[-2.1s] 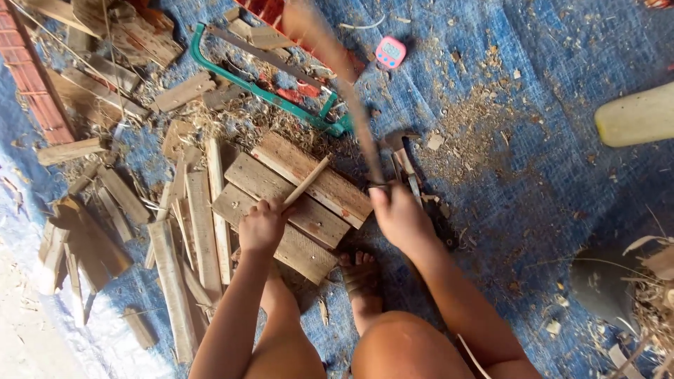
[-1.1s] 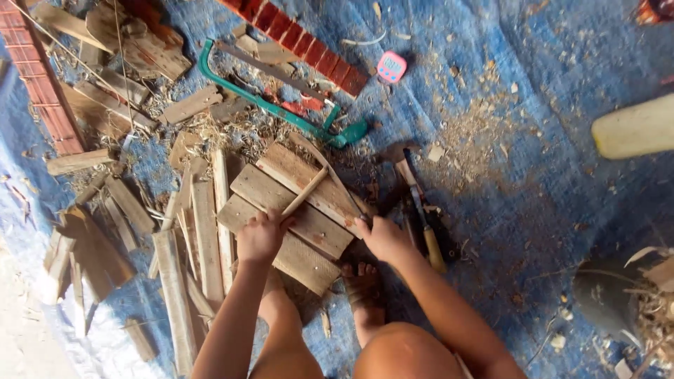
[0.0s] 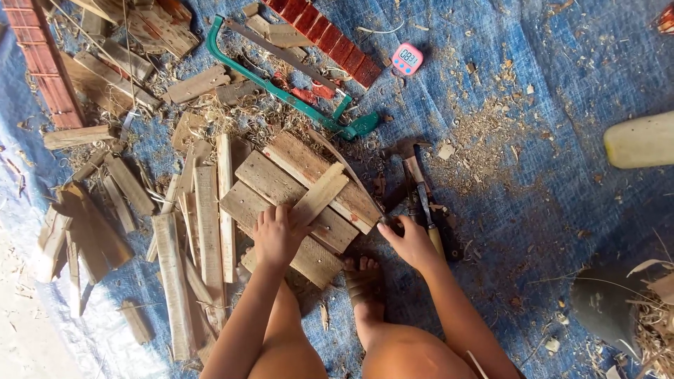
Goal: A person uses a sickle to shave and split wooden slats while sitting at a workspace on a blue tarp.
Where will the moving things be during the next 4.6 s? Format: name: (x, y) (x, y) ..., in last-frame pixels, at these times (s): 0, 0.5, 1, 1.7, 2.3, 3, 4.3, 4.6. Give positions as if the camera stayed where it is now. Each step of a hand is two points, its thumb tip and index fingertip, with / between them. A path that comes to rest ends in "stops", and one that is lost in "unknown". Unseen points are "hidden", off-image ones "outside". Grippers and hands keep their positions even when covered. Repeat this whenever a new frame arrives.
curved sickle with long handle: (362, 189) (365, 185) (365, 179) (364, 185) (360, 181) (368, 173) hidden hidden
flat wooden slat with notched end: (301, 211) (310, 210) (313, 202) (311, 202) (313, 203) (305, 202) (311, 201) (311, 201)
left hand: (310, 233)/(286, 213) (310, 227)/(297, 213) (308, 219)/(300, 217) (303, 218)/(299, 213) (307, 217)/(300, 217) (270, 243)/(259, 260) (234, 280)/(202, 284) (204, 283)/(199, 288)
right hand: (380, 224)/(395, 224) (382, 226)/(388, 226) (386, 212)/(390, 220) (378, 218)/(389, 223) (375, 215)/(378, 232) (383, 215)/(384, 231) unknown

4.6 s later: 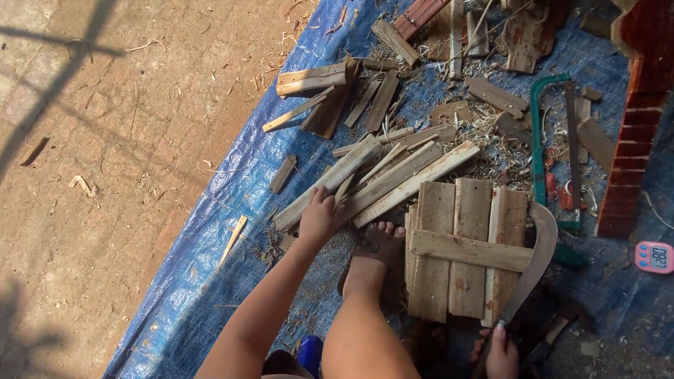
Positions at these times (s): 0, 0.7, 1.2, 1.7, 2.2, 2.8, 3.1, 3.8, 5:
curved sickle with long handle: hidden (524, 292) (521, 291) (519, 292) (515, 295) (511, 293) (446, 272) (483, 279) (491, 289)
long narrow wooden slat: (390, 181) (390, 181) (392, 181) (388, 185) (399, 182) (441, 251) (465, 263) (488, 271) (497, 275)
short grey wood piece: (343, 189) (354, 155) (345, 150) stops
left hand: (345, 207)/(334, 204) (351, 170)/(357, 181) (350, 202)/(343, 207) (348, 225)/(336, 225) (362, 215)/(359, 197) (392, 262)/(398, 238) (425, 281)/(424, 254) (460, 285)/(451, 266) (456, 287)/(456, 270)

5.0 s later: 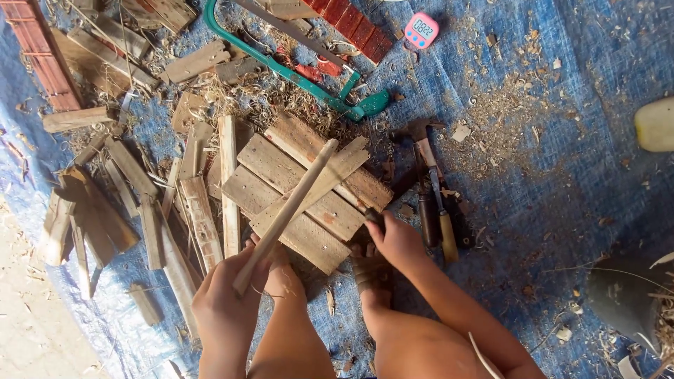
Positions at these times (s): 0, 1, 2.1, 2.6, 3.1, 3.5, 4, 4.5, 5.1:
curved sickle with long handle: (348, 189) (356, 180) (351, 175) (362, 172) (342, 178) (353, 174) (352, 174) (355, 177) (364, 172)
long narrow wooden slat: (286, 215) (294, 203) (290, 200) (279, 205) (265, 224) (264, 225) (269, 223) (274, 220) (274, 219)
left hand: (267, 263)/(251, 254) (281, 265)/(272, 249) (273, 255)/(262, 246) (262, 258)/(250, 250) (244, 265)/(238, 270) (254, 266)/(238, 249) (259, 265)/(249, 251) (267, 261)/(255, 246) (267, 262)/(256, 246)
right hand: (367, 227)/(379, 231) (371, 216)/(383, 229) (370, 207)/(379, 224) (377, 209)/(386, 222) (366, 218)/(384, 221) (371, 215)/(385, 227) (372, 213)/(387, 220) (375, 214)/(390, 225) (379, 210)/(395, 215)

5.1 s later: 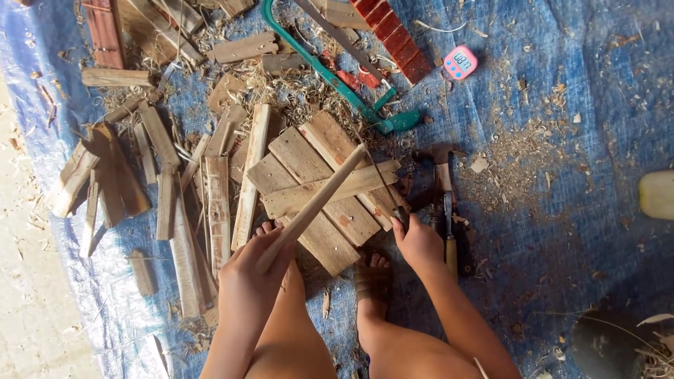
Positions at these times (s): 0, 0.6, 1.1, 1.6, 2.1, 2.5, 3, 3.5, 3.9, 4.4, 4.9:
curved sickle with long handle: (384, 184) (377, 188) (378, 182) (386, 185) (384, 175) (372, 177) (386, 169) (374, 174) (366, 182) (374, 179) (387, 183)
long narrow wooden slat: (313, 208) (312, 203) (308, 204) (310, 214) (234, 211) (224, 193) (235, 189) (237, 183) stops
pale tapered wooden slat: (186, 258) (186, 258) (186, 258) (186, 258) (186, 258) (186, 258) (186, 258) (199, 240) (184, 243) (157, 249) (224, 216)
left hand: (290, 250)/(281, 233) (288, 247)/(278, 231) (285, 243)/(274, 231) (284, 249)/(274, 242) (184, 255)/(192, 255) (191, 234)/(209, 240) (227, 253)/(212, 257) (222, 267)/(195, 273) (199, 266)/(202, 257) (168, 285)/(164, 257) (253, 269)/(222, 241)
right hand: (393, 223)/(407, 231) (391, 227)/(405, 235) (389, 222)/(402, 235) (393, 224)/(400, 231) (252, 248)/(259, 247) (244, 257)/(251, 255) (280, 216)/(284, 214) (262, 252)/(266, 248) (248, 268)/(252, 262) (248, 254)/(254, 254) (401, 227)/(397, 240)

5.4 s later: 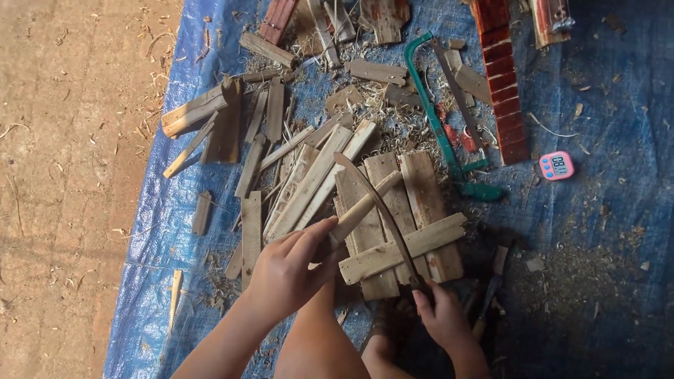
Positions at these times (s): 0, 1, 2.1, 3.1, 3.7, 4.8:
curved sickle with long handle: (396, 237) (402, 226) (398, 231) (381, 231) stops
pale tapered wooden slat: (360, 208) (377, 198) (376, 203) (369, 208) stops
left hand: (336, 250)/(335, 224) (310, 235)/(320, 207) (326, 230)/(311, 227) (325, 232)/(310, 233) (316, 238)/(309, 230) (317, 237)/(307, 235)
right hand: (416, 289)/(416, 302) (413, 278)/(417, 282) (411, 281)/(424, 277) (402, 281)/(413, 280) (405, 283)/(415, 278) (404, 286)/(418, 284)

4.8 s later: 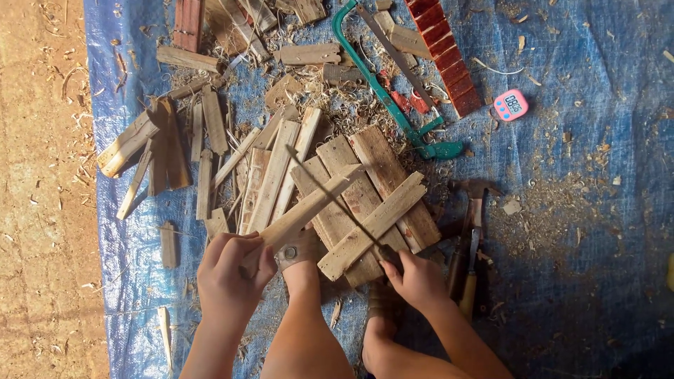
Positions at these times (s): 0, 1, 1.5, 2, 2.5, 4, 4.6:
curved sickle with long handle: (353, 219) (374, 209) (358, 193) (349, 191) (345, 183) (336, 204) (352, 192)
pale tapered wooden slat: (304, 212) (306, 212) (299, 216) (290, 213) (288, 211) (291, 208) (285, 215)
left hand: (270, 249)/(258, 249) (261, 251)/(254, 250) (258, 247)/(251, 250) (244, 245)/(238, 250) (253, 243)/(244, 251) (245, 244)/(239, 250) (262, 260)/(247, 248)
right hand: (385, 267)/(399, 261) (390, 249)/(407, 252) (381, 233)/(399, 237) (374, 229)/(390, 233) (368, 223)/(385, 222) (366, 242)/(380, 248) (373, 239)/(388, 245)

